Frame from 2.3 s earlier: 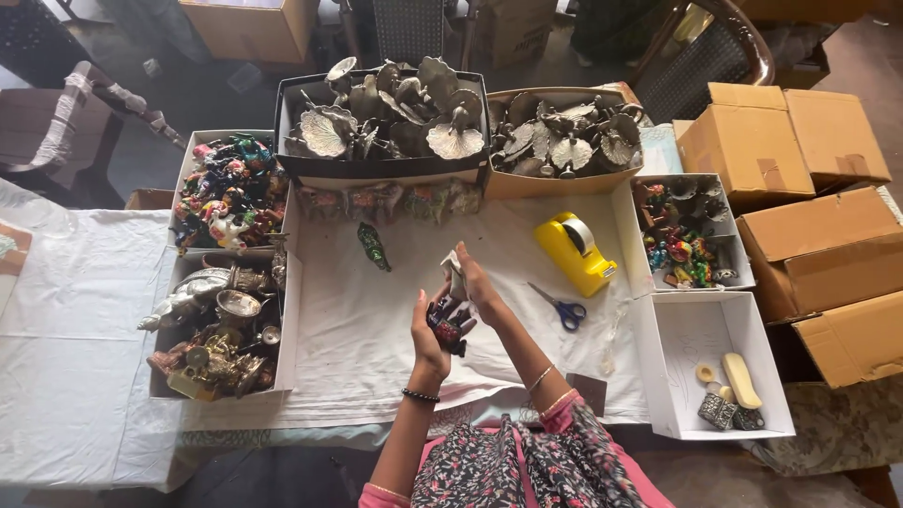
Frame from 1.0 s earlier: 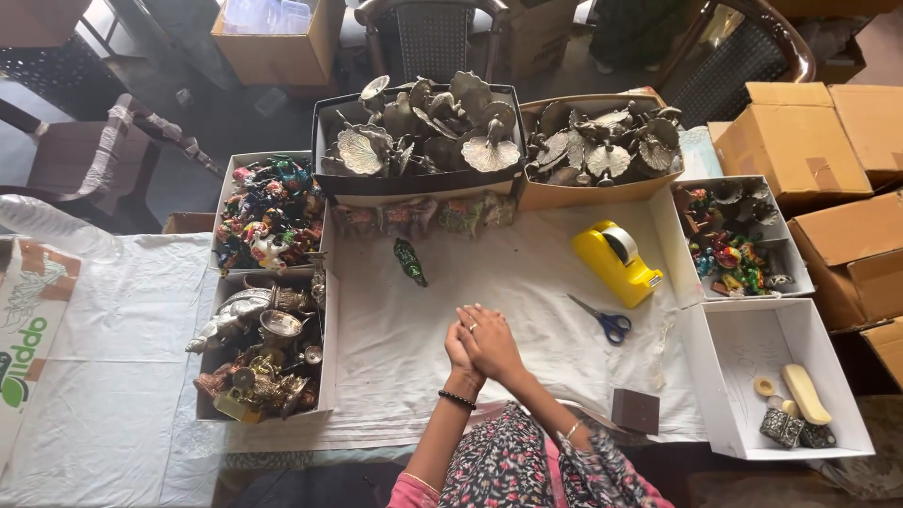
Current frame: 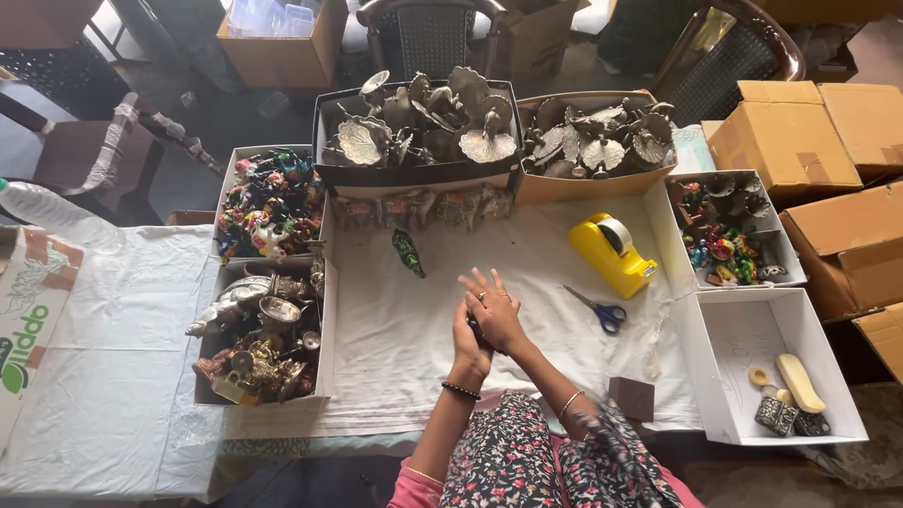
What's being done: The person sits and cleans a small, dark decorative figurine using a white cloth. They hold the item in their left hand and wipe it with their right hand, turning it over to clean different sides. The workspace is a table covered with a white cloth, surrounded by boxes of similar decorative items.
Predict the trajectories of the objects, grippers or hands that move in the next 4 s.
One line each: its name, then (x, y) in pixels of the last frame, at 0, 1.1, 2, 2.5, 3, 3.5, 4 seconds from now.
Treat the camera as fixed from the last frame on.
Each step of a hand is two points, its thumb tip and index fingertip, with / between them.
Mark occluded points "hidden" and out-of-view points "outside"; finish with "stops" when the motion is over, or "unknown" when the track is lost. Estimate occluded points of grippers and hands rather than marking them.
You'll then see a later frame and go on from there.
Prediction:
small dark painted elephant figurine: (476, 326) (485, 311) (476, 318) (473, 317) (470, 316) (475, 317) (489, 282)
small white wiping cloth: hidden (480, 297) (476, 295) (471, 297) (473, 297) (478, 300) (489, 267)
left hand: (462, 301)/(482, 296) (459, 283)/(486, 272) (438, 300)/(478, 284) (430, 297)/(465, 279) (445, 294)/(470, 282) (452, 293)/(473, 282) (470, 267)/(484, 257)
right hand: (469, 298)/(463, 282) (486, 303)/(477, 285) (483, 309)/(472, 295) (478, 312)/(467, 301) (480, 315)/(469, 303) (489, 319)/(479, 306) (490, 286)/(493, 266)

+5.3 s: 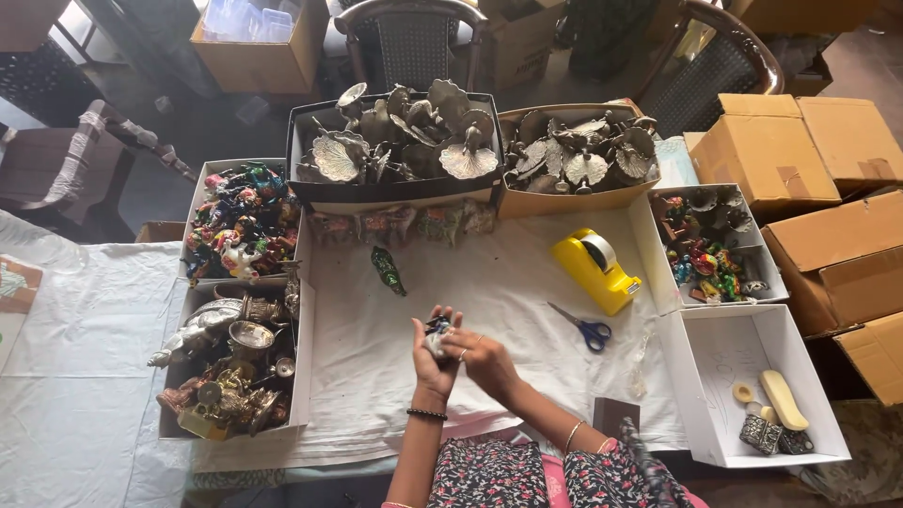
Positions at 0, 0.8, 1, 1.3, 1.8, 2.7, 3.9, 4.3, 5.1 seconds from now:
small dark painted elephant figurine: (439, 332) (462, 353) (459, 339) (463, 359) (458, 345) (457, 359) (459, 357) (456, 357) (447, 330)
left hand: (412, 320)/(439, 309) (431, 322)/(457, 309) (434, 324)/(461, 316) (445, 322)/(470, 317) (443, 325)/(461, 321) (442, 330)/(459, 321) (436, 329)/(454, 319) (434, 325)/(455, 315) (429, 317)/(449, 309)
right hand: (460, 350)/(444, 343) (473, 348)/(460, 339) (471, 359)/(459, 352) (480, 350)/(470, 340) (477, 363)/(463, 354) (467, 345)/(459, 337) (463, 338)/(459, 328) (459, 348)/(452, 343) (455, 350)/(447, 348)

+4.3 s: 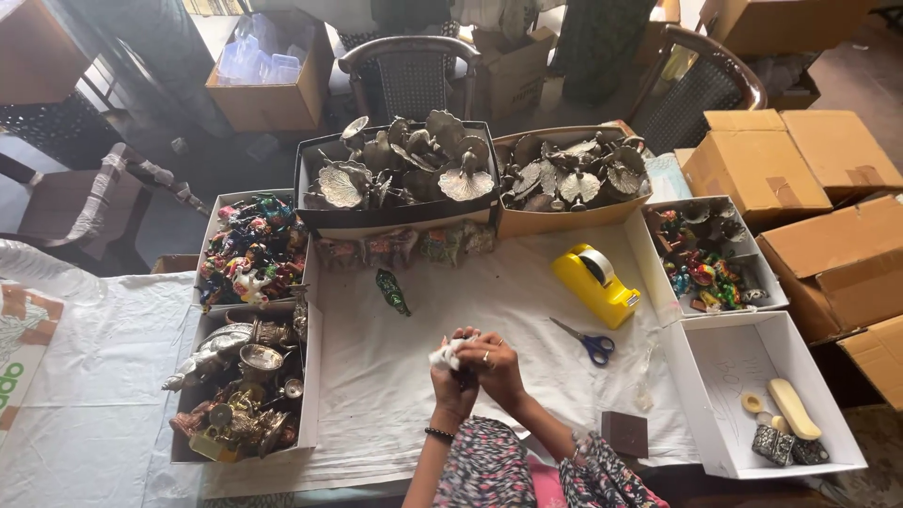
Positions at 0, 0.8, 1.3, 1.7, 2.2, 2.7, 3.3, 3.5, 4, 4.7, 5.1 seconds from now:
small dark painted elephant figurine: (463, 371) (454, 345) (458, 369) (470, 364) (473, 367) (477, 380) (470, 373) (467, 377) (478, 372) (479, 380) (469, 368)
small white wiping cloth: (447, 354) (444, 361) (451, 347) (466, 351) (471, 354) (470, 356) (467, 347) (468, 349) (482, 352) (487, 365) (482, 348)
left hand: (441, 340)/(461, 330) (436, 332)/(455, 324) (443, 342)/(462, 334) (453, 343)/(476, 358) (455, 344)/(477, 351) (452, 348)/(474, 347) (462, 350)/(469, 350) (460, 352)/(470, 350) (470, 351)/(477, 350) (473, 362)/(470, 355) (466, 354)/(451, 351)
right hand: (466, 361)/(459, 356) (462, 363)/(453, 361) (469, 364)/(457, 350) (480, 369)/(473, 370) (483, 365)/(468, 357) (477, 370)/(469, 351) (476, 362)/(473, 353) (473, 368)/(471, 358) (483, 368)/(477, 356) (500, 370)/(496, 370) (482, 360)/(483, 358)

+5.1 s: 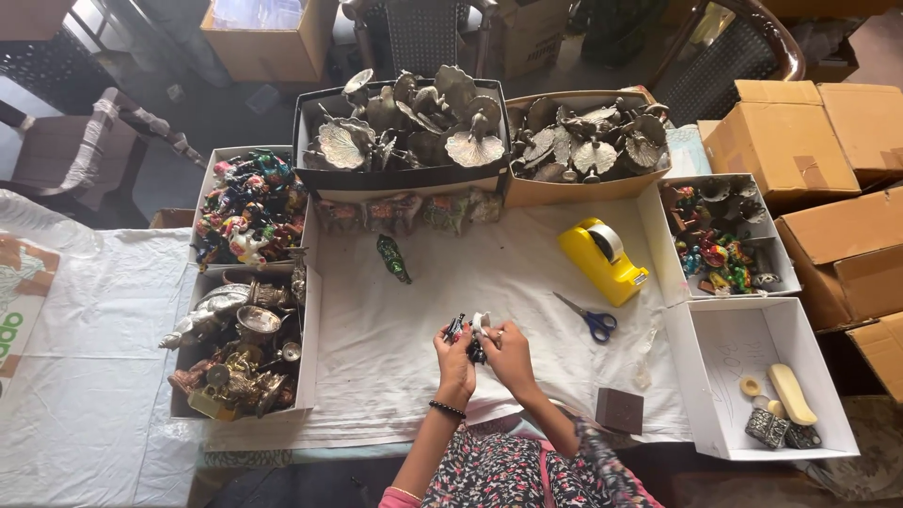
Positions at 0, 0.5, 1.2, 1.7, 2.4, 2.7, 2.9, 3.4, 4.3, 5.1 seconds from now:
small dark painted elephant figurine: (467, 341) (466, 336) (475, 335) (466, 335) (462, 357) (475, 350) (468, 347) (468, 348) (469, 347) (479, 285)
small white wiping cloth: (481, 323) (481, 320) (496, 319) (486, 320) (463, 332) (462, 329) (464, 327) (474, 327) (474, 320) (465, 288)
left hand: (464, 327)/(450, 323) (464, 324)/(449, 315) (465, 321)/(462, 319) (459, 319)/(467, 316) (431, 324)/(472, 320) (439, 324)/(481, 320) (450, 322)/(468, 317) (463, 329)/(474, 325) (459, 324)/(473, 323) (458, 290)/(478, 289)
right hand: (480, 335)/(482, 333) (467, 358)/(478, 334) (499, 334)/(497, 327) (481, 348)/(484, 326) (468, 361)/(460, 332) (474, 366)/(466, 322) (476, 356)/(467, 326) (480, 348)/(476, 320) (480, 342)/(479, 306) (462, 306)/(463, 287)

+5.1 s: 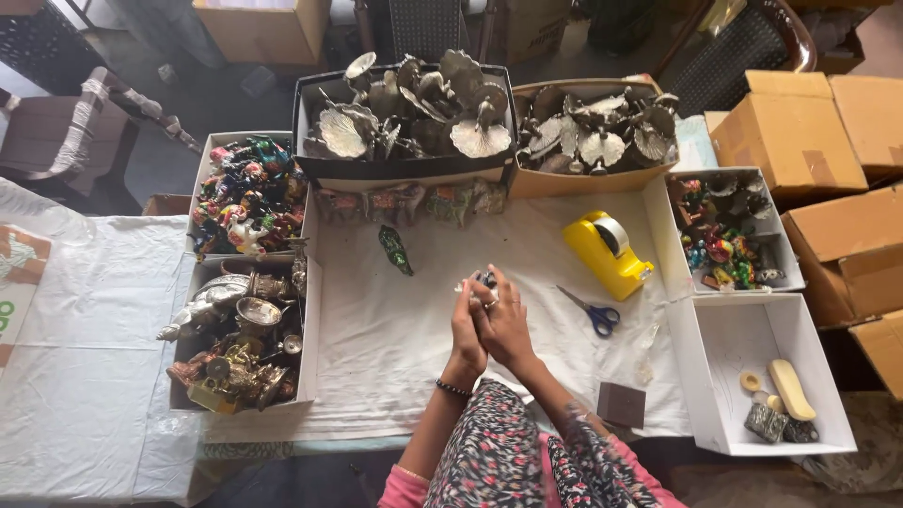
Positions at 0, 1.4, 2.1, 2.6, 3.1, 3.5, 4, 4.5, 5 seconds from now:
small dark painted elephant figurine: (485, 282) (469, 310) (463, 323) (476, 321) (480, 336) (464, 344) (458, 334) (453, 325) (465, 336)
small white wiping cloth: (473, 286) hidden (494, 328) (498, 312) (503, 298) (473, 340) (472, 332) (470, 325) (469, 318)
left hand: (463, 287)/(484, 286) (452, 309)/(481, 289) (420, 310)/(455, 285) (440, 308)/(462, 292) (456, 314)/(471, 313) (445, 317)/(447, 318) (429, 316)/(462, 303) (432, 313)/(450, 308) (424, 323)/(450, 307)
right hand: (470, 305)/(470, 285) (472, 313)/(484, 272) (504, 340)/(489, 304) (479, 311)/(478, 297) (522, 298)/(501, 300) (463, 341)/(480, 345) (456, 332)/(454, 325) (457, 344)/(459, 338) (466, 336)/(460, 312)

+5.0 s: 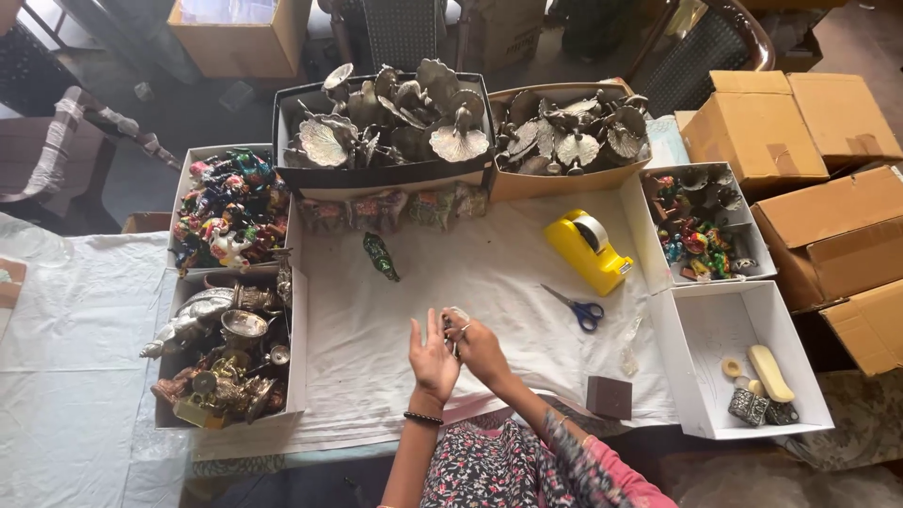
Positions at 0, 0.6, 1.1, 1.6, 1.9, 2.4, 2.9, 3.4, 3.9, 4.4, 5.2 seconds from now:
small dark painted elephant figurine: (451, 333) (435, 318) (465, 333) (473, 326) (479, 329) (469, 324) (475, 311) (467, 316) (460, 320) (462, 328) (440, 318)
small white wiping cloth: (454, 315) (444, 308) (459, 306) (471, 303) (467, 304) (461, 305) (509, 294) (471, 309) (470, 313) (469, 319) (456, 311)
left hand: (410, 321)/(436, 306) (418, 313)/(435, 300) (463, 320)/(465, 300) (441, 322)/(460, 301) (491, 326)/(496, 312) (449, 316)/(476, 304) (450, 309)/(454, 299) (468, 312)/(469, 302) (457, 313)/(458, 302) (454, 316)/(459, 308) (420, 312)/(429, 304)
right hand: (453, 333)/(446, 309) (450, 316)/(453, 292) (477, 304)/(480, 334) (473, 322)/(473, 302) (487, 301)/(489, 326) (465, 349)/(467, 309) (497, 306)/(495, 307) (471, 332)/(466, 294) (469, 328)/(473, 308) (463, 341)/(464, 330) (450, 327)/(459, 308)

